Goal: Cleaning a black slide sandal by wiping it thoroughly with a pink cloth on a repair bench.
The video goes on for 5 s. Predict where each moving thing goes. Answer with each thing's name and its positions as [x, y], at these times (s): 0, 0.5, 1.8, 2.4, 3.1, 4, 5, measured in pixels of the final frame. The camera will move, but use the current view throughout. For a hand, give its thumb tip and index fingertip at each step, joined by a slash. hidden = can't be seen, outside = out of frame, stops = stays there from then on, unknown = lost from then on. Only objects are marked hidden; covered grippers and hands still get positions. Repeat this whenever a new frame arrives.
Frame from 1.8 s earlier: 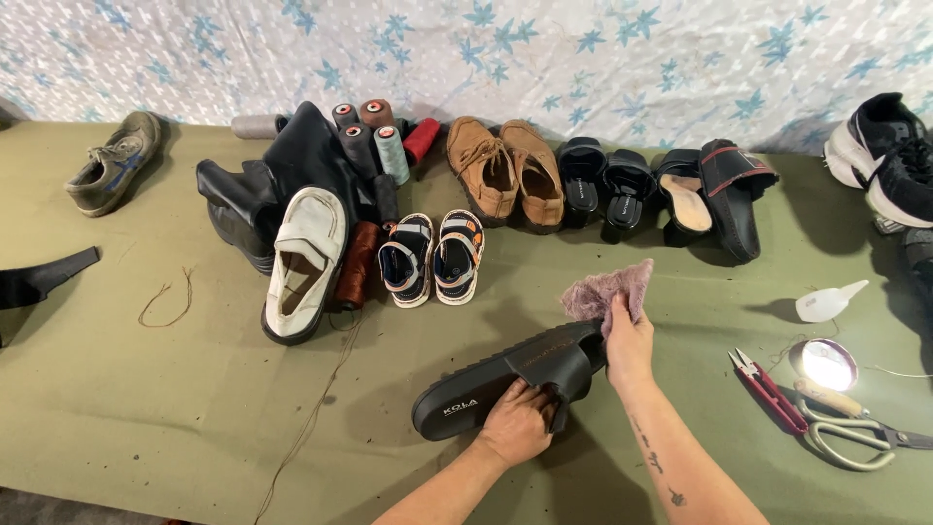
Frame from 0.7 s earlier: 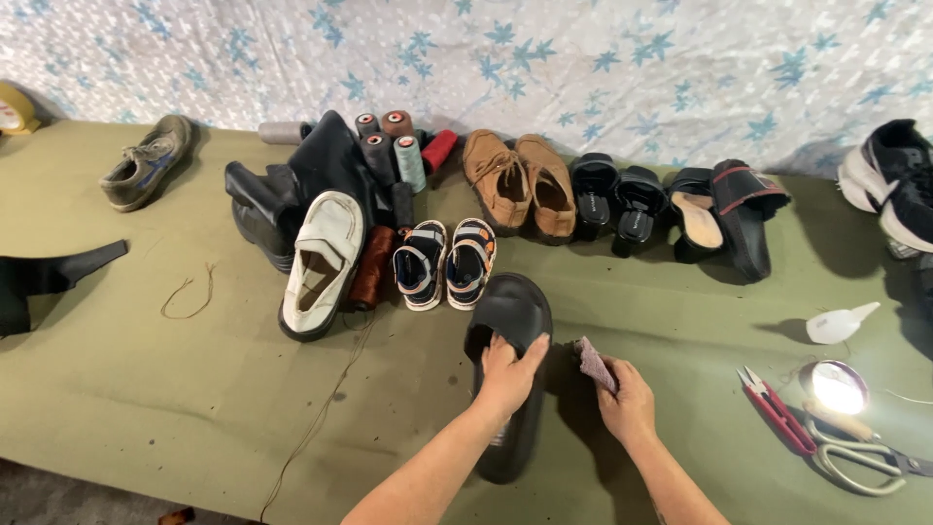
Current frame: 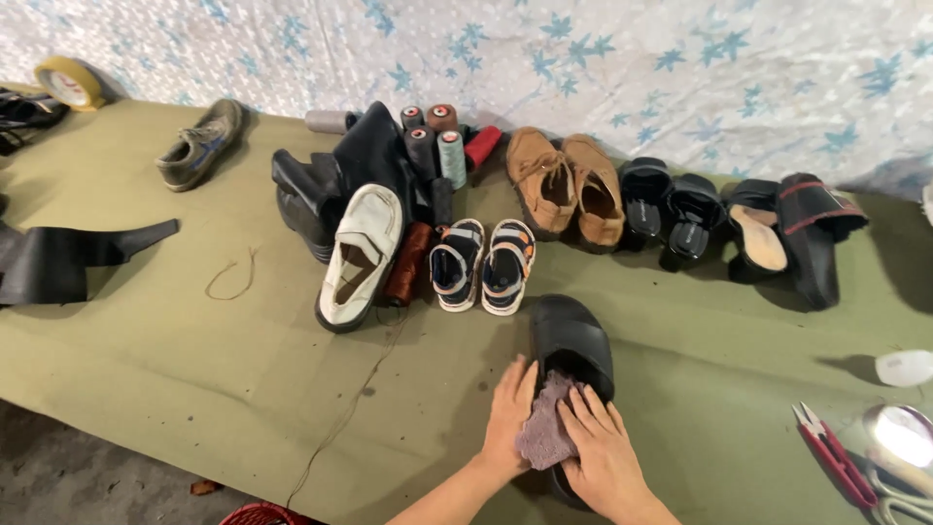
black KOLA slide sandal: [573, 391] [573, 395] [573, 390] [573, 391] [577, 389] [589, 393] [592, 394]
pink cloth: [548, 426] [540, 389] [549, 421] [568, 402] [551, 460] [548, 492] [550, 503]
left hand: [555, 406]/[534, 362] [539, 414]/[535, 367] [536, 410]/[559, 375] [552, 417]/[558, 383] [559, 408]/[561, 378] [560, 406]/[565, 381] [561, 406]/[568, 383]
right hand: [572, 455]/[561, 405] [566, 392]/[549, 374] [582, 428]/[562, 397] [595, 409]/[579, 378] [575, 485]/[581, 464] [559, 503]/[575, 490] [562, 513]/[563, 490]

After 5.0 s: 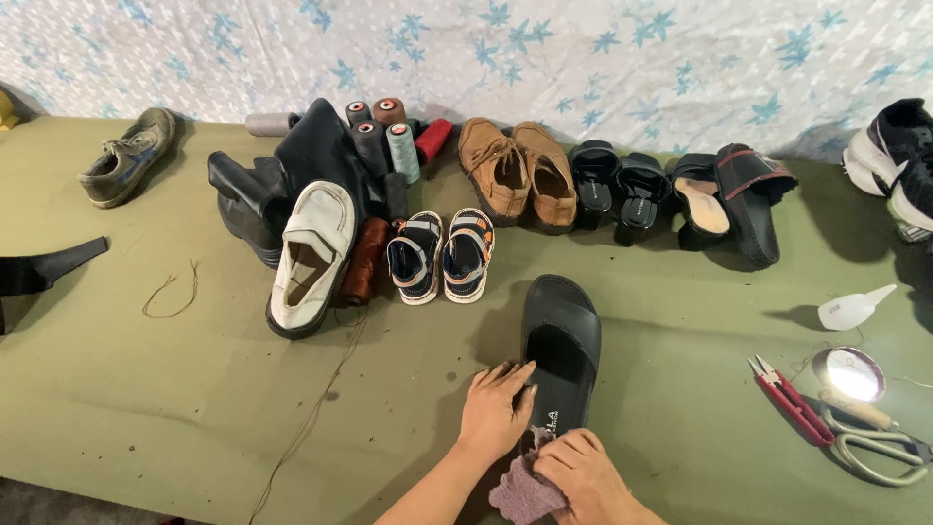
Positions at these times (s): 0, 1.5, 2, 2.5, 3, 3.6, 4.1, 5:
black KOLA slide sandal: [558, 373] [557, 377] [561, 377] [538, 362] [551, 375] [557, 363] stops
pink cloth: [526, 489] [566, 467] [631, 370] [633, 393] [636, 308] [513, 420] [501, 435] [531, 402]
left hand: [530, 389]/[534, 365] [534, 406]/[534, 381] [583, 487]/[553, 420] [502, 437]/[508, 408] [530, 443]/[519, 415] [524, 448]/[510, 439] [528, 445]/[515, 417] [531, 445]/[515, 436]
right hand: [539, 496]/[538, 473] [577, 485]/[561, 452] [619, 374]/[622, 368] [641, 374]/[636, 360] [644, 323]/[647, 286] [524, 434]/[511, 420] [510, 448]/[496, 438] [537, 418]/[529, 394]

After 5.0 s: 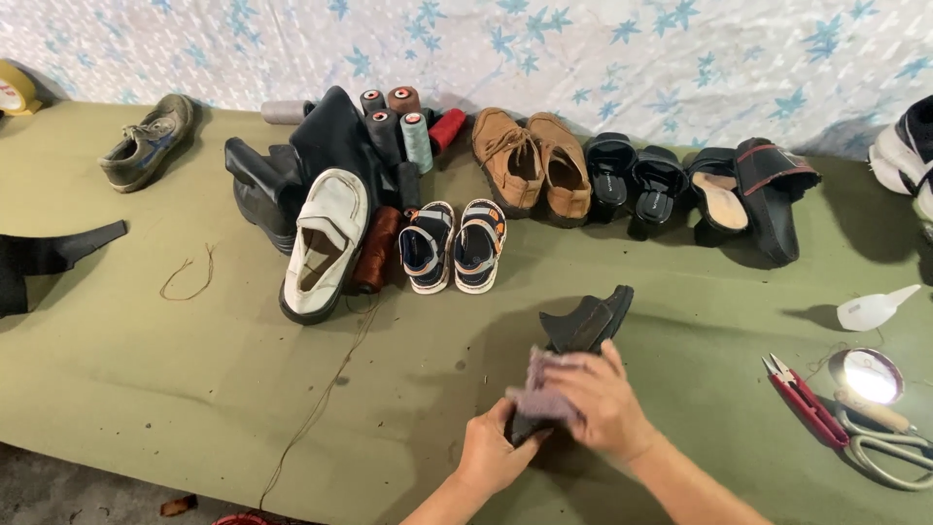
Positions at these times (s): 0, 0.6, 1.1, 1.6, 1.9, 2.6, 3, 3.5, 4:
pink cloth: [545, 389] [527, 418] [598, 299] [509, 440] [540, 391] [621, 299] [631, 287] [629, 278] [631, 345]
left hand: [544, 433]/[527, 423] [538, 438]/[531, 422] [544, 428]/[525, 420] [508, 402]/[522, 416] [542, 430]/[529, 416] stops
right hand: [551, 405]/[543, 382] [545, 440]/[526, 414] [600, 322]/[594, 303] [533, 460]/[511, 443] [559, 402]/[541, 389] [617, 274]/[629, 299] [622, 270]/[624, 276] [639, 303]/[638, 307] [639, 350]/[634, 334]

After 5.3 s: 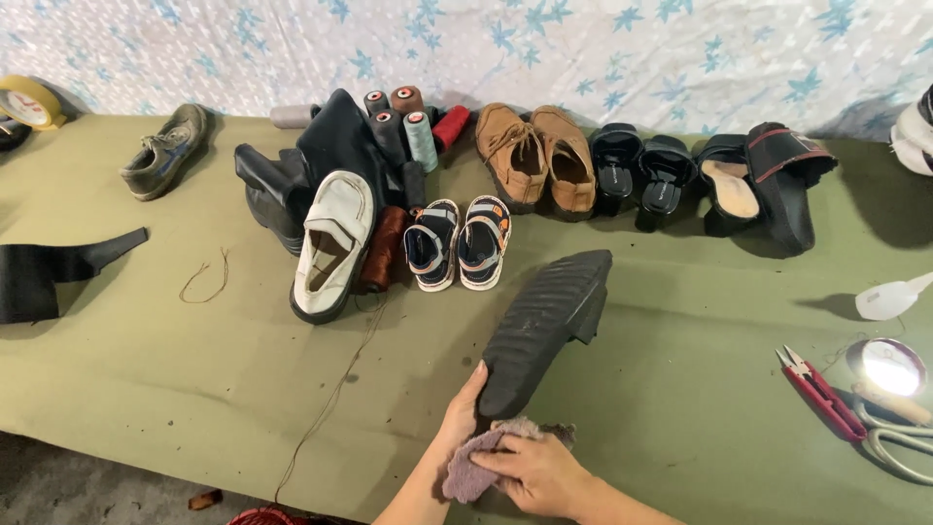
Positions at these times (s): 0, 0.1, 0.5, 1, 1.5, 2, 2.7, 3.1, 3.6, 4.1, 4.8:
black KOLA slide sandal: [539, 328] [544, 333] [538, 339] [567, 361] [579, 375] [577, 374] [552, 382] [555, 373] stops
pink cloth: [490, 455] [490, 453] [503, 458] [572, 456] [617, 327] [576, 326] [544, 349] [525, 383] [533, 382] [529, 357] [523, 358]
left hand: [484, 361]/[505, 352] [485, 361]/[509, 360] [488, 377]/[491, 344] [535, 456]/[527, 392] [559, 477]/[559, 436] [571, 463]/[557, 426] [585, 491]/[549, 404] [585, 479]/[553, 400] [566, 502]/[536, 433] [561, 487]/[542, 442] [564, 490]/[537, 445]
right hand: [492, 475]/[471, 459] [499, 466]/[473, 452] [501, 497]/[492, 446] [574, 446]/[566, 455] [607, 362]/[611, 331] [587, 339]/[570, 305] [575, 378]/[544, 337] [544, 396]/[531, 356] [538, 426]/[536, 393] [541, 364]/[533, 352] [550, 376]/[542, 361]

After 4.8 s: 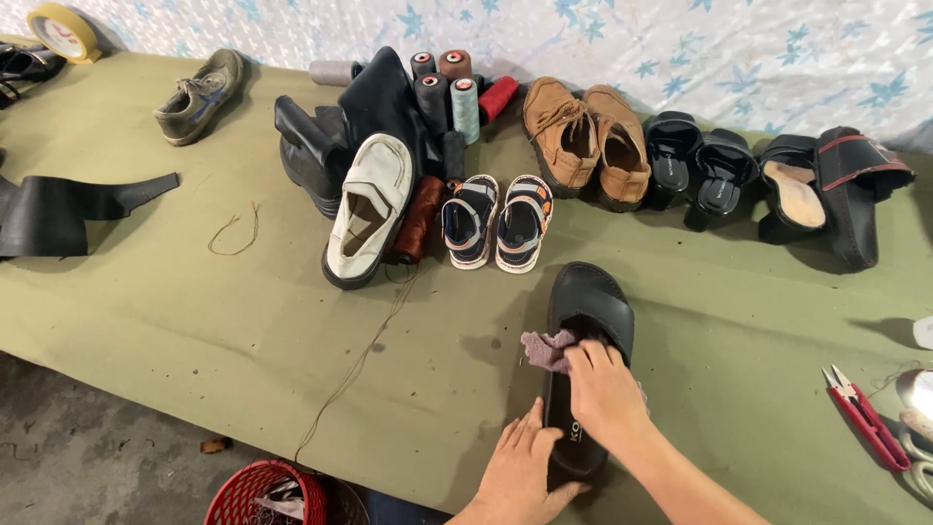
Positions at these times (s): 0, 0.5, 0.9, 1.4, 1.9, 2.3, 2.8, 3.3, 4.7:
pink cloth: [551, 350] [550, 349] [569, 418] [551, 360] [546, 362] [558, 381] [556, 348] [608, 372] [598, 368]
left hand: [582, 488]/[558, 440] [587, 485]/[552, 427] [580, 476]/[543, 398] [586, 488]/[541, 398] [590, 484]/[557, 408] [587, 488]/[573, 436] stops
right hand: [577, 372]/[570, 356] [577, 368]/[568, 356] [569, 465]/[564, 454] [579, 384]/[570, 365] [582, 381]/[567, 362] [576, 411]/[569, 396] [576, 362]/[570, 345] [603, 395]/[610, 383] [609, 391]/[617, 387]

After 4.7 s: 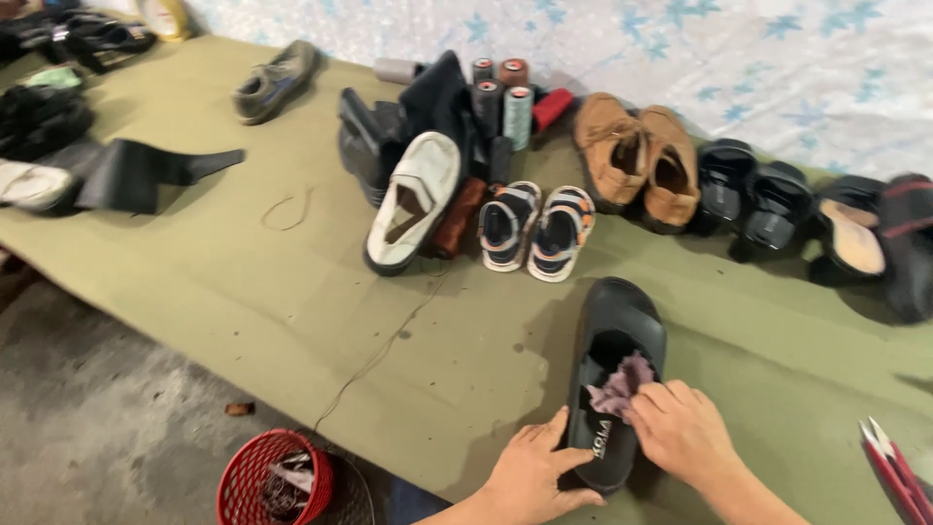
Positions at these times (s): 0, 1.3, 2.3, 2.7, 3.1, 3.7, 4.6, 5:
pink cloth: [621, 386] [608, 411] [601, 466] [767, 409] [732, 401] [623, 311] [633, 322] [631, 316]
left hand: [600, 501]/[592, 455] [597, 499]/[589, 454] [591, 491]/[582, 450] [634, 433]/[615, 381] [633, 358]/[594, 346] [629, 365]/[611, 356] [641, 366]/[621, 358] [636, 370]/[631, 358]
right hand: [629, 411]/[638, 408] [624, 432]/[627, 426] [608, 491]/[608, 498] [847, 398]/[789, 362] [765, 384]/[755, 381] [630, 324]/[627, 311] [639, 345]/[647, 339] [639, 336]/[647, 329]

